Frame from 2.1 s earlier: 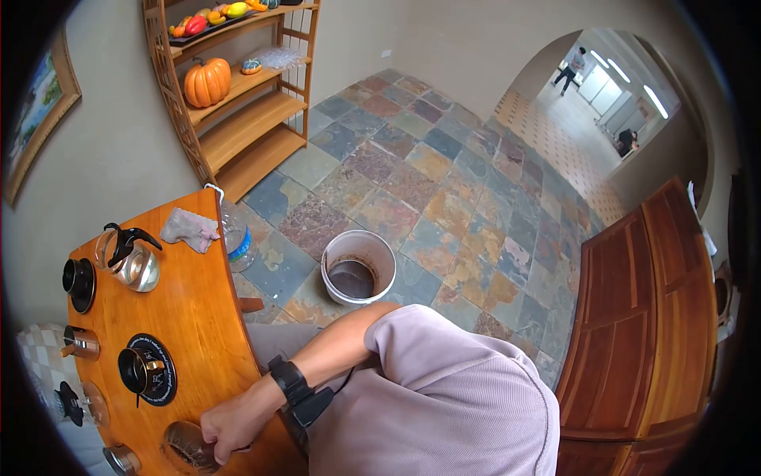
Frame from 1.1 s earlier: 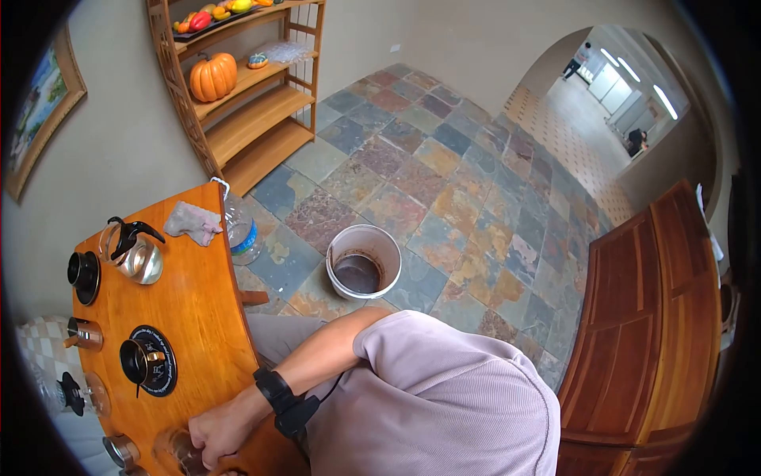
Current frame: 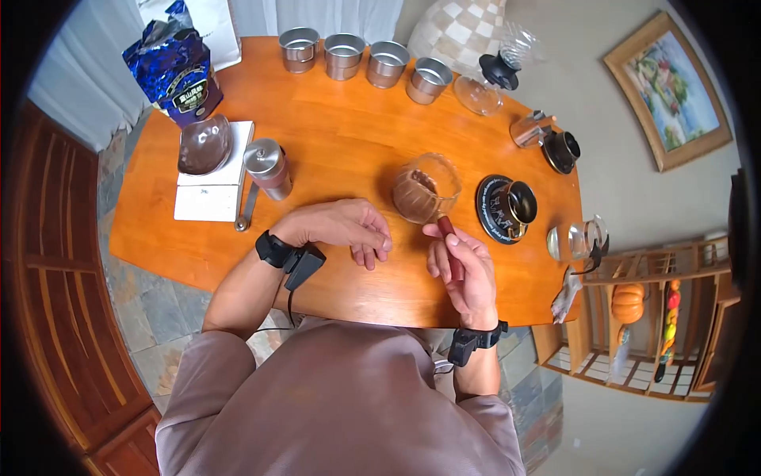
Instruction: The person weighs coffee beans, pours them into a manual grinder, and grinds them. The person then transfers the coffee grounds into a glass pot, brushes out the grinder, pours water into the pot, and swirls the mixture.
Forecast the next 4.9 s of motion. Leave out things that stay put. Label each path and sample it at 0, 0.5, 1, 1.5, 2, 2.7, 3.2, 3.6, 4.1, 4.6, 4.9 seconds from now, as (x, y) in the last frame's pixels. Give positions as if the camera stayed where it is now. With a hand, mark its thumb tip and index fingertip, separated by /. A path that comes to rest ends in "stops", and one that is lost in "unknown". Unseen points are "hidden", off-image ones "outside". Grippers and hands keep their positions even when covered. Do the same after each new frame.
ribbed glass pot with wooden handle: (426, 189) (433, 214) (429, 227) (428, 221) (438, 216) (426, 221) (442, 216) (444, 215) (446, 226) (428, 201) (446, 208)
right hand: (447, 236)/(424, 233) (469, 255)/(437, 252) (472, 269)/(440, 264) (473, 262)/(441, 261) (480, 251)/(452, 254) (477, 247)/(446, 255) (490, 246)/(457, 250) (495, 250)/(460, 252) (495, 266)/(458, 263) (436, 257)/(428, 238) (446, 265)/(441, 247)

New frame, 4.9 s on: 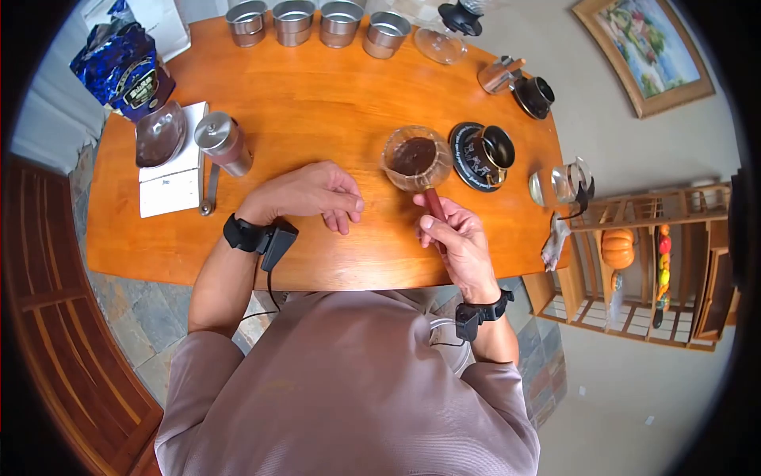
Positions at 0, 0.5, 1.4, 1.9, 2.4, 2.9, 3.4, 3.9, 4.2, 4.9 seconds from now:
ribbed glass pot with wooden handle: (416, 158) (420, 148) (426, 147) (406, 161) (411, 148) (417, 158) (399, 162) (415, 155) (398, 156) (404, 133)
right hand: (423, 218)/(416, 200) (435, 201)/(422, 186) (459, 191)/(433, 182) (450, 197)/(420, 194) (447, 191)/(419, 187) (452, 203)/(423, 197) (448, 203)/(414, 199) (460, 198)/(424, 195) (449, 200)/(414, 196) (417, 197)/(400, 172)

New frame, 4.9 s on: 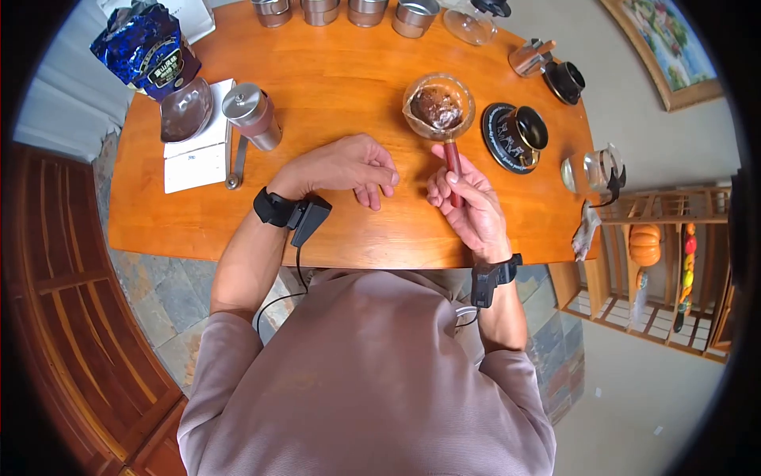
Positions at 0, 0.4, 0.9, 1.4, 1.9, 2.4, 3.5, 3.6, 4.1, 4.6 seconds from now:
ribbed glass pot with wooden handle: (438, 107) (441, 112) (448, 124) (449, 124) (453, 124) (454, 121) (455, 126) (454, 119) (461, 128) (433, 134)
right hand: (451, 172)/(434, 147) (446, 186)/(436, 157) (454, 198)/(443, 167) (456, 197)/(444, 168) (461, 195)/(448, 167) (461, 191)/(449, 163) (463, 187)/(448, 163) (464, 180)/(447, 159) (471, 185)/(452, 169) (467, 190)/(440, 175)

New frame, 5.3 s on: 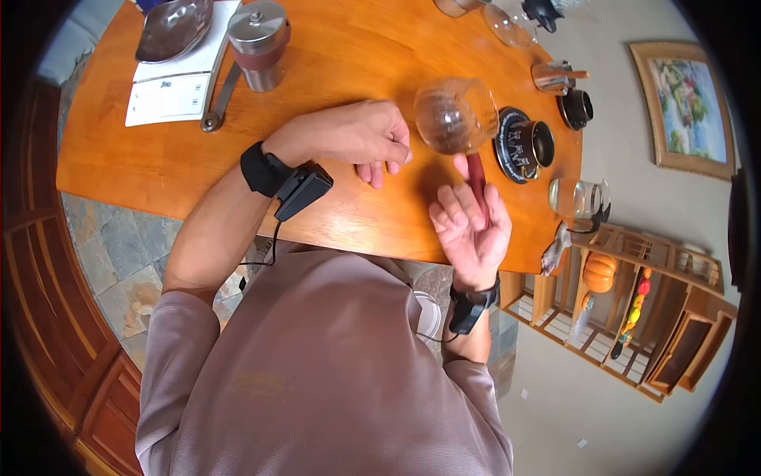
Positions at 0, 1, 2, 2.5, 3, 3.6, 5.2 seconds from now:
ribbed glass pot with wooden handle: (455, 115) (469, 124) (517, 135) (491, 117) (487, 110) (448, 104) (453, 126)
left hand: (405, 157)/(392, 167) (410, 158)/(395, 167) (407, 151)/(396, 162) (410, 155)/(396, 166) (412, 155)/(399, 164) (410, 155)/(400, 160) (406, 115)/(414, 121)
right hand: (498, 180)/(460, 151) (485, 198)/(457, 173) (506, 204)/(489, 180) (507, 194)/(480, 164) (503, 183)/(469, 149) (471, 175)/(446, 142) (476, 169)/(453, 143)

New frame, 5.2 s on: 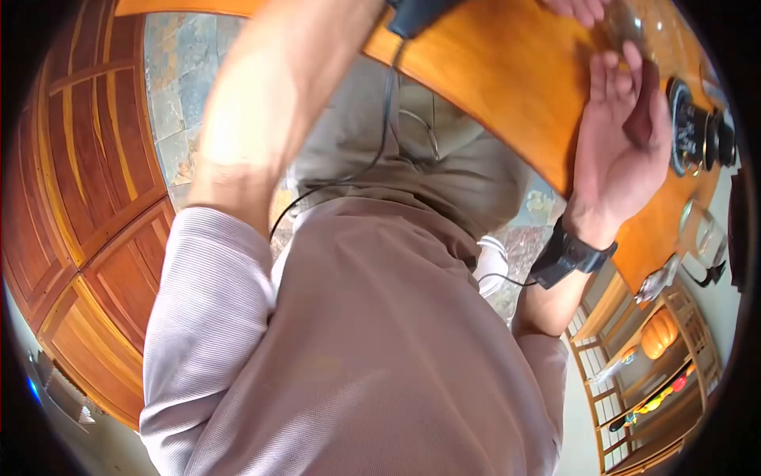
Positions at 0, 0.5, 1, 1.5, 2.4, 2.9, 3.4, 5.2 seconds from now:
left hand: outside (595, 15)/(590, 31) (573, 4)/(572, 25) (576, 1)/(579, 27) (579, 8)/(578, 27) (583, 15)/(582, 27) (596, 14)/(580, 12) unknown
right hand: (666, 100)/(641, 53) (707, 127)/(679, 67) unknown

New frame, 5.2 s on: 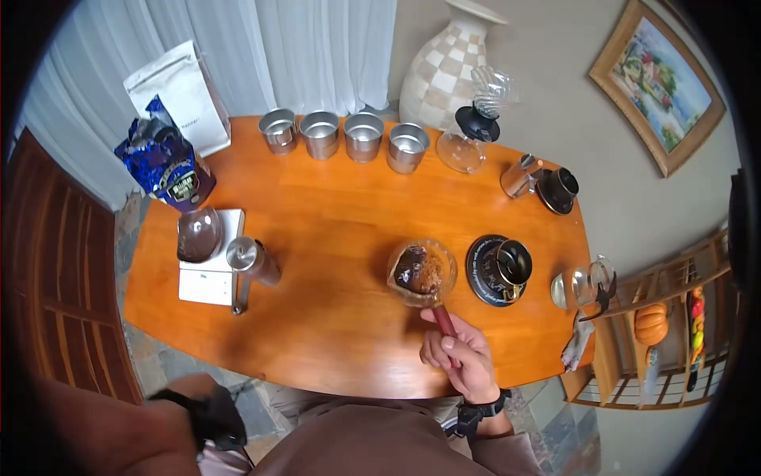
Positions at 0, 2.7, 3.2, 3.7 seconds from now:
ribbed glass pot with wooden handle: (422, 273) hidden hidden (403, 279)

